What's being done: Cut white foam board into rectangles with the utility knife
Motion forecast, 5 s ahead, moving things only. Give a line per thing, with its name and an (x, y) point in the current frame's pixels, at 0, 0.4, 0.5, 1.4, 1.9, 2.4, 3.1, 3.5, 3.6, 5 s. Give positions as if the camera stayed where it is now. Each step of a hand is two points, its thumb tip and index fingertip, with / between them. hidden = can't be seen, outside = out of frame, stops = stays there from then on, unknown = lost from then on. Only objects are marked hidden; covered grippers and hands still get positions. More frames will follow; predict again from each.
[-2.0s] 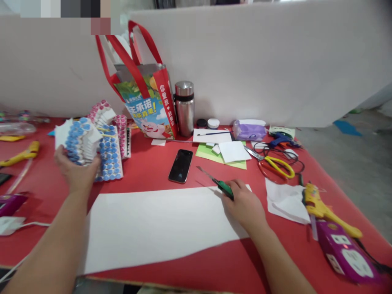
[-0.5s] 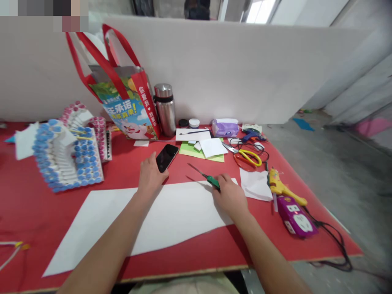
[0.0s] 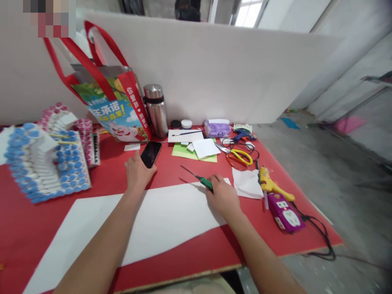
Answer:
green utility knife: (205, 182) (206, 178) (206, 175) (214, 176) (214, 176) (215, 176) (223, 168) (222, 169) (222, 169) (261, 164)
long white foam board: (135, 227) (135, 227) (143, 217) (149, 211) (149, 211) (149, 211) (149, 211) (149, 211) (149, 213) (195, 200)
glossy white rectangular card: (186, 136) (186, 136) (186, 136) (186, 136) (186, 136) (180, 143) (168, 156) (156, 155) (155, 156) (116, 197)
black smartphone: (150, 155) (141, 156) stops
left hand: (153, 165)/(137, 151) (158, 182)/(151, 171) (161, 189)/(156, 180) (164, 157)/(165, 153) (171, 134)/(170, 136) unknown
right hand: (210, 187)/(209, 183) (210, 183)/(210, 180) (210, 180)/(209, 177) (213, 179)/(218, 181) (213, 179)/(218, 181) (213, 179)/(218, 180) (220, 175)/(224, 177) (218, 176)/(223, 178) (218, 176)/(223, 177) (253, 170)/(262, 174)

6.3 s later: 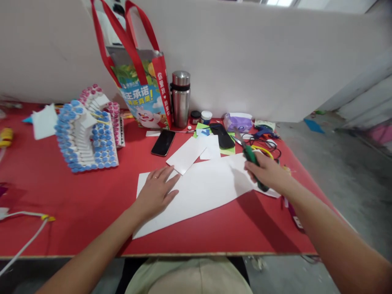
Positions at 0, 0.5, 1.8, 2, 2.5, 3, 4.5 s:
green utility knife: (252, 160) (220, 183) (212, 191) (206, 190) (207, 188) (207, 186) (219, 218)
left hand: (175, 191)/(180, 177) (183, 174)/(178, 160) (183, 189)/(185, 176) (184, 189)/(186, 175) (185, 187)/(187, 173) (195, 188)/(194, 173) (195, 186)/(194, 170)
right hand: (247, 163)/(247, 165) (219, 191)/(216, 179) (213, 194)/(204, 172) (206, 192)/(198, 172) (207, 189)/(200, 171) (206, 186)/(199, 169) (230, 232)/(212, 199)

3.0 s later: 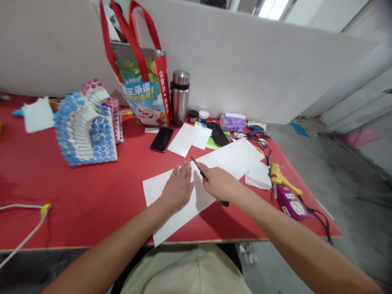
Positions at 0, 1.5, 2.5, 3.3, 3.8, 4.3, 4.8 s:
green utility knife: (206, 178) (217, 207) (231, 226) (252, 191) (269, 175) (287, 149) (308, 121)
long white foam board: (200, 185) (200, 185) (200, 185) (230, 171) (238, 158) (248, 134) (263, 138)
left hand: (194, 181)/(193, 167) (194, 179)/(193, 165) (194, 179)/(193, 165) (210, 164)/(205, 161) (215, 151)/(212, 158) (224, 157)/(225, 153) (218, 165)/(220, 158)
right hand: (205, 178)/(198, 163) (227, 218)/(210, 190) (254, 257)/(228, 218) (244, 187)/(245, 190) (256, 172)/(263, 175) (273, 151)/(279, 151) (285, 126)/(301, 124)

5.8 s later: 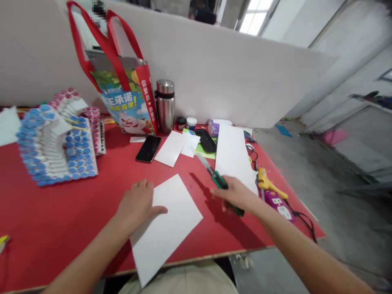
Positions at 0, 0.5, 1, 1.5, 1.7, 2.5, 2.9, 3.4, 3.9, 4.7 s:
green utility knife: (220, 183) (217, 175) (218, 180) (208, 183) (210, 182) (210, 182) (210, 182) (208, 183) (203, 179) (208, 174)
squarish white foam board piece: (164, 224) (185, 197) (183, 196) (183, 196) (183, 196) (182, 193) (181, 184) (181, 186) (179, 188) (187, 188)
glossy white rectangular card: (171, 148) (171, 148) (171, 148) (171, 148) (173, 147) (162, 154) (151, 171) (164, 191) (165, 187) (177, 189)
left hand: (164, 204)/(151, 193) (164, 193)/(162, 183) (156, 162)/(152, 159) (161, 157)/(159, 154) (173, 158)/(161, 148) (160, 160)/(153, 160) (151, 177)/(147, 178) (158, 194)/(157, 192) (156, 191)/(154, 182) (178, 218)/(174, 189)
right hand: (210, 191)/(217, 189) (206, 183)/(211, 181) (207, 187)/(211, 185) (198, 188)/(205, 187) (199, 185)/(206, 187) (198, 186)/(205, 186) (198, 183)/(203, 186) (197, 185)/(203, 186) (200, 186)/(201, 182) (206, 184)/(202, 176)

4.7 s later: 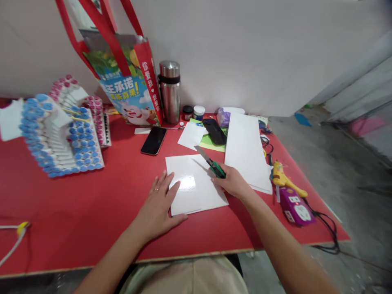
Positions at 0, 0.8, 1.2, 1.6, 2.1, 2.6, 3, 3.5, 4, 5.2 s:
green utility knife: (216, 168) (216, 169) (215, 169) (216, 170) (215, 169) (215, 169) (217, 170) (219, 171) (220, 172) (230, 179)
glossy white rectangular card: (184, 184) (183, 184) (183, 184) (184, 185) (190, 186) (196, 185) (198, 185) (200, 183) (202, 183) (203, 183)
left hand: (185, 214)/(180, 183) (183, 215)/(182, 181) (180, 215)/(183, 185) (179, 215)/(183, 185) (188, 213)/(190, 185) (193, 212)/(193, 184) (195, 211)/(195, 184) (199, 209)/(198, 182) (204, 209)/(202, 181) (206, 210)/(201, 182)
right hand: (214, 179)/(210, 170) (214, 179)/(210, 170) (214, 179)/(209, 170) (214, 179)/(209, 170) (214, 179)/(209, 169) (214, 180)/(209, 170) (214, 181)/(211, 173) (214, 182)/(212, 172) (213, 183)/(211, 172) (220, 185)/(224, 182)

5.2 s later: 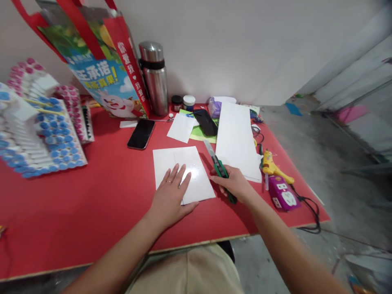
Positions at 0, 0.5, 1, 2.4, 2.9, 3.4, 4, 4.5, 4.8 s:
green utility knife: (220, 170) (217, 168) (214, 169) (203, 179) (213, 158) (211, 169) (202, 136) (187, 158) (192, 153)
squarish white foam board piece: (182, 175) (182, 175) (182, 175) (176, 175) (178, 168) stops
glossy white rectangular card: (193, 175) (193, 175) (193, 175) (188, 182) (186, 181) (181, 181) (192, 179) (167, 191) (168, 191)
left hand: (197, 201)/(191, 174) (199, 202)/(191, 173) (183, 187)/(188, 173) (168, 197)/(178, 178) (179, 210)/(155, 168) (162, 206)/(159, 157) (151, 188)/(144, 155) (170, 210)/(159, 172) (181, 204)/(165, 171)
right hand: (210, 176)/(214, 173) (205, 173)/(212, 173) (203, 176)/(212, 175) (194, 187)/(205, 187) (204, 168)/(214, 167) (201, 176)/(211, 174) (194, 151)/(198, 144) (184, 166)/(189, 159) (186, 165)/(192, 157)

